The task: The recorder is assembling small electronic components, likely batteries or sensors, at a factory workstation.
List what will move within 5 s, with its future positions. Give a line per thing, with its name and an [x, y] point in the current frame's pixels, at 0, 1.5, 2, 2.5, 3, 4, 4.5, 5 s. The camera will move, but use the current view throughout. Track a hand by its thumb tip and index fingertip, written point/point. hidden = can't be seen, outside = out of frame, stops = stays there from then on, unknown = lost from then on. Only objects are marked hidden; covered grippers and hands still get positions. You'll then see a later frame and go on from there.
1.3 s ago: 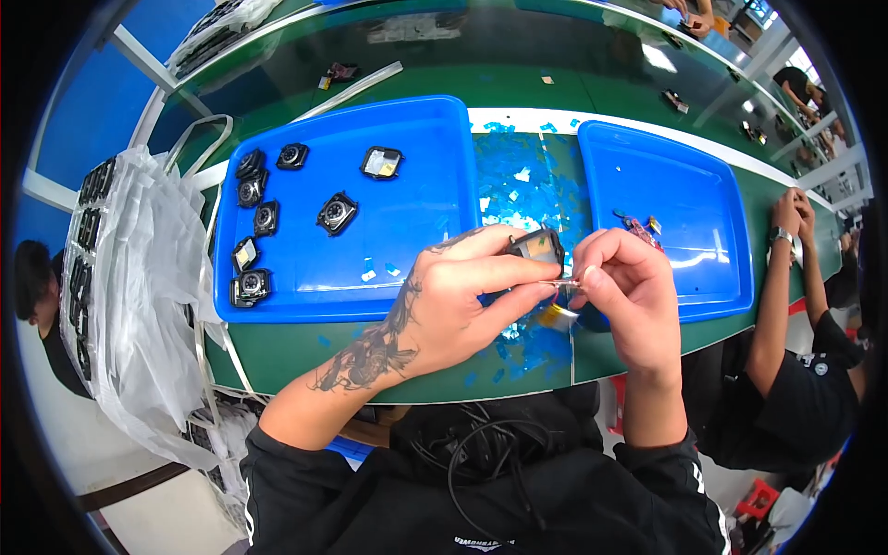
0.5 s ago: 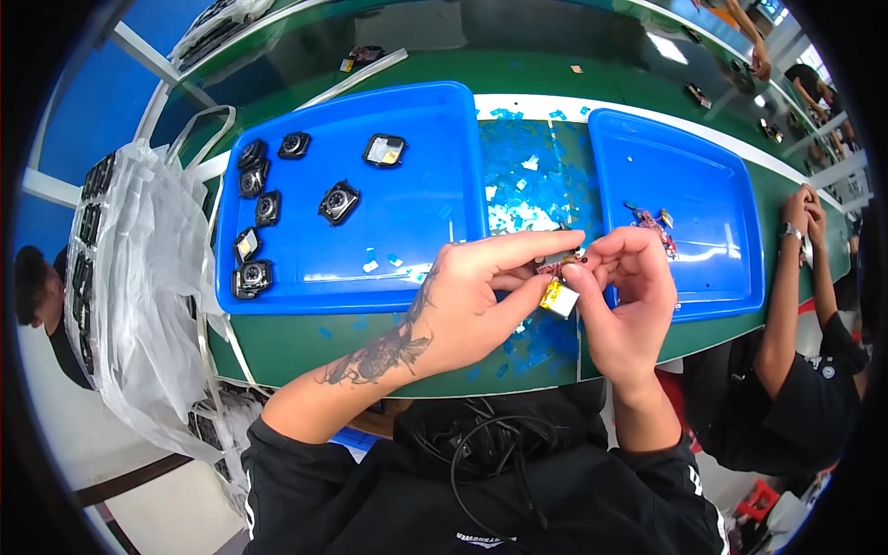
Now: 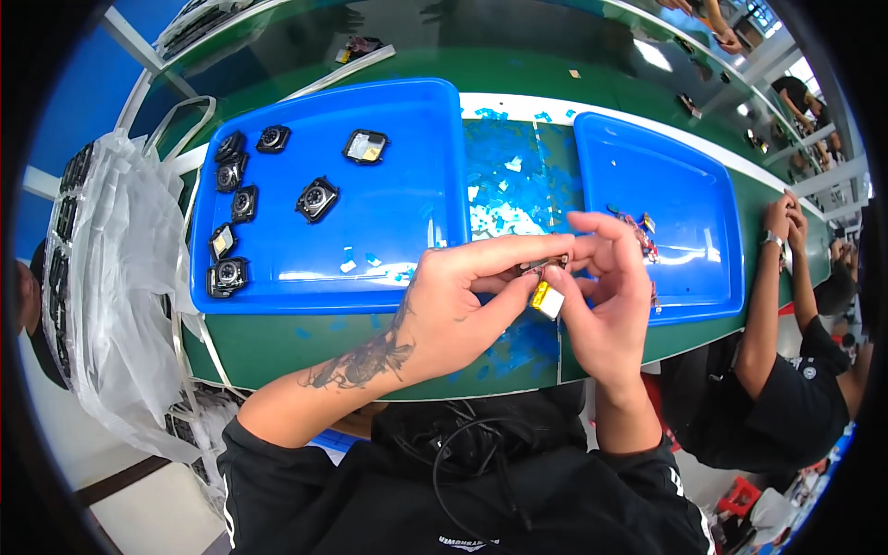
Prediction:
black casing with circuit board and battery: [544, 266] [595, 60] stops
black square plastic casing: [365, 146] [503, 214] [512, 192] [513, 217] [502, 222] [543, 219] [551, 225] [550, 226]
red circuit board with battery: hidden hidden [594, 270] [566, 255] [557, 259] [549, 259] [549, 272] [548, 274]
left hand: [530, 285]/[562, 240] [503, 213]/[499, 188] [567, 279]/[565, 222] [552, 273]/[551, 258] [550, 266]/[547, 260] [531, 257]/[543, 182] [531, 264]/[548, 192] [532, 267]/[550, 195]
right hand: [547, 273]/[576, 216] [626, 218]/[625, 202] [620, 238]/[621, 229] [569, 242]/[578, 234] [583, 275]/[583, 258] [556, 248]/[555, 230] [551, 246]/[555, 237] [547, 246]/[554, 237]

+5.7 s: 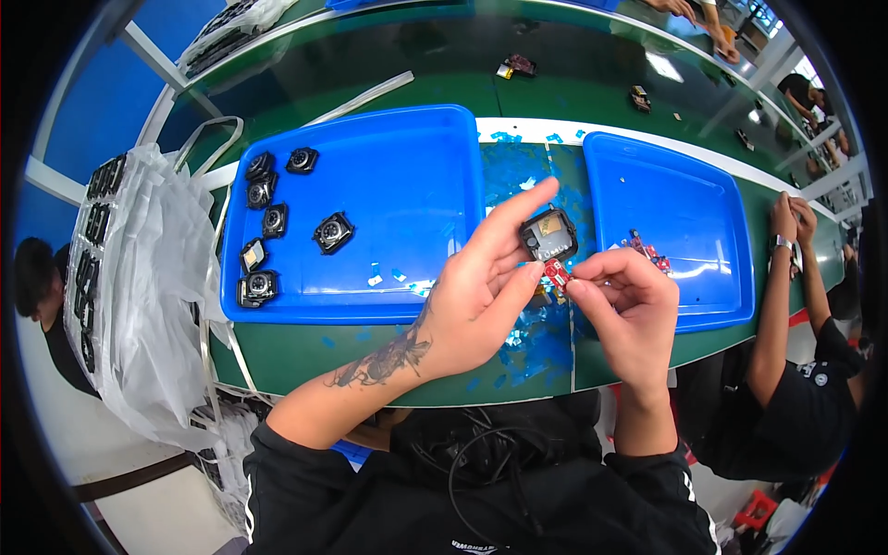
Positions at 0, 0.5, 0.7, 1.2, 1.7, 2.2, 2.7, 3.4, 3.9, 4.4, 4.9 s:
black square plastic casing: [548, 236] [552, 268] [553, 258] [562, 267] [552, 257] [549, 265] [553, 268] [518, 262] [495, 73] [587, 92] [587, 92]
black square plastic casing: [333, 232] [333, 232] [333, 232] [333, 232] [333, 232] [333, 232] [333, 232] [333, 232] [342, 230] [472, 228] [509, 263]
red circuit board with battery: [555, 277] [560, 303] [565, 298] [573, 290] [567, 280] [547, 306] [551, 306] [518, 293] [481, 70] [581, 84] [581, 84]
left hand: [536, 269]/[546, 196] [548, 303]/[557, 288] [549, 303]/[568, 273] [547, 293]/[567, 232] [553, 291]/[558, 238] [547, 291]/[558, 238] [547, 293]/[561, 235] [544, 281]/[544, 243] [350, 248]/[328, 204] [466, 225]/[486, 203] [509, 248]/[517, 241]
right hand: [573, 288]/[580, 263] [575, 306]/[579, 287] [566, 296]/[584, 262] [563, 288]/[590, 242] [571, 282]/[599, 237] [577, 292]/[588, 277] [576, 284]/[585, 275] [556, 281]/[574, 237] [512, 99]/[524, 77] [607, 104]/[606, 102] [646, 239]/[637, 217]

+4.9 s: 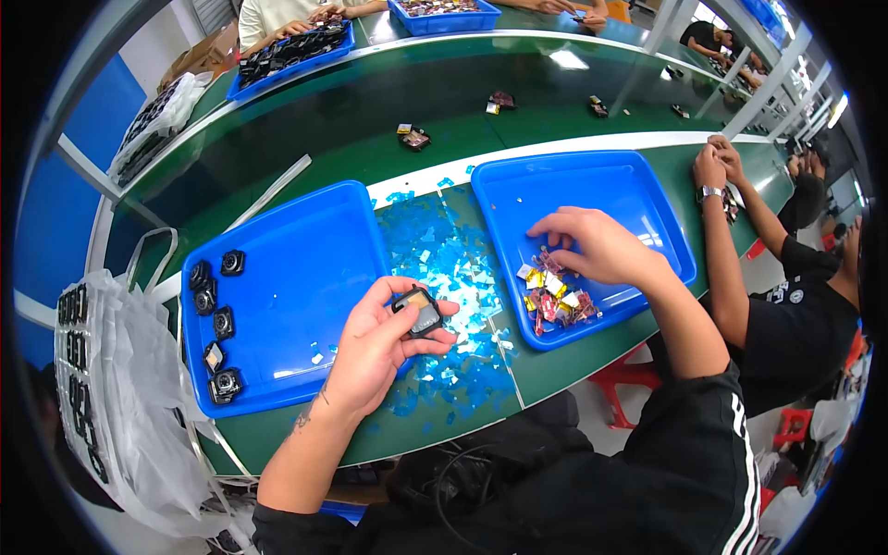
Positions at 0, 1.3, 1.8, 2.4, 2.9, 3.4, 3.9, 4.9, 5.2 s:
black square plastic casing: [418, 314] [417, 317] [421, 315] [422, 292] [435, 291] [445, 302] [429, 287] [448, 317] [448, 317]
red circuit board with battery: hidden [465, 336] [474, 340] [447, 315] [452, 318] [463, 338] [463, 320] [456, 324] [455, 326]
left hand: [416, 300]/[425, 290] [460, 345]/[456, 328] [464, 338]/[457, 324] [433, 314]/[424, 252] [445, 322]/[440, 263] [448, 331]/[446, 272] [443, 328]/[455, 301] [458, 340]/[467, 297] [458, 339]/[470, 293]
right hand: [556, 245]/[542, 227] [475, 327]/[470, 317] [472, 285]/[466, 277] [465, 301]/[454, 287] [450, 310]/[451, 295] [462, 305]/[474, 297] [479, 320]/[482, 307] [475, 322]/[489, 287] [476, 323]/[490, 288]

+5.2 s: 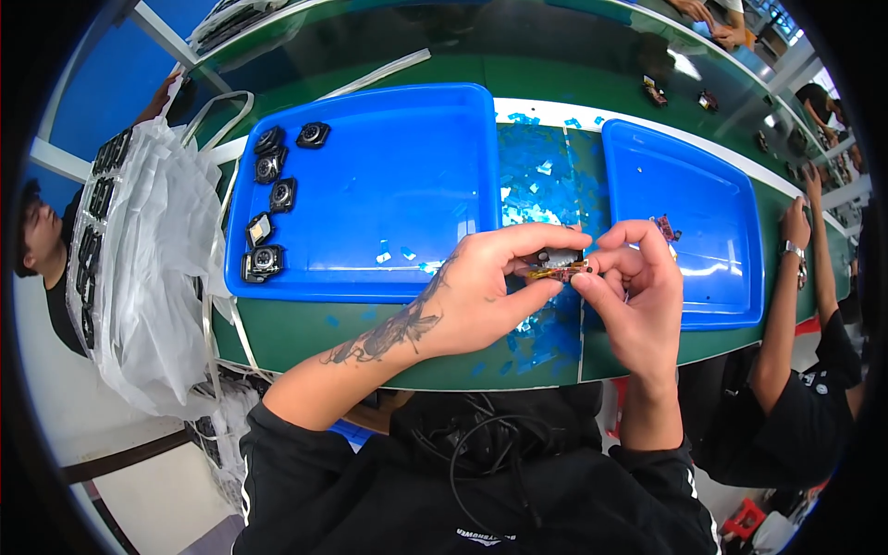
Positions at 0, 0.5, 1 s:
black square plastic casing: [558, 259] [557, 262] [561, 88]
red circuit board with battery: [555, 272] [551, 272] [546, 83]
left hand: [553, 287]/[583, 243] [558, 284]/[586, 253] [529, 271]/[542, 246]
right hand: [575, 277]/[603, 246] [570, 273]/[593, 226] [569, 87]/[573, 66]

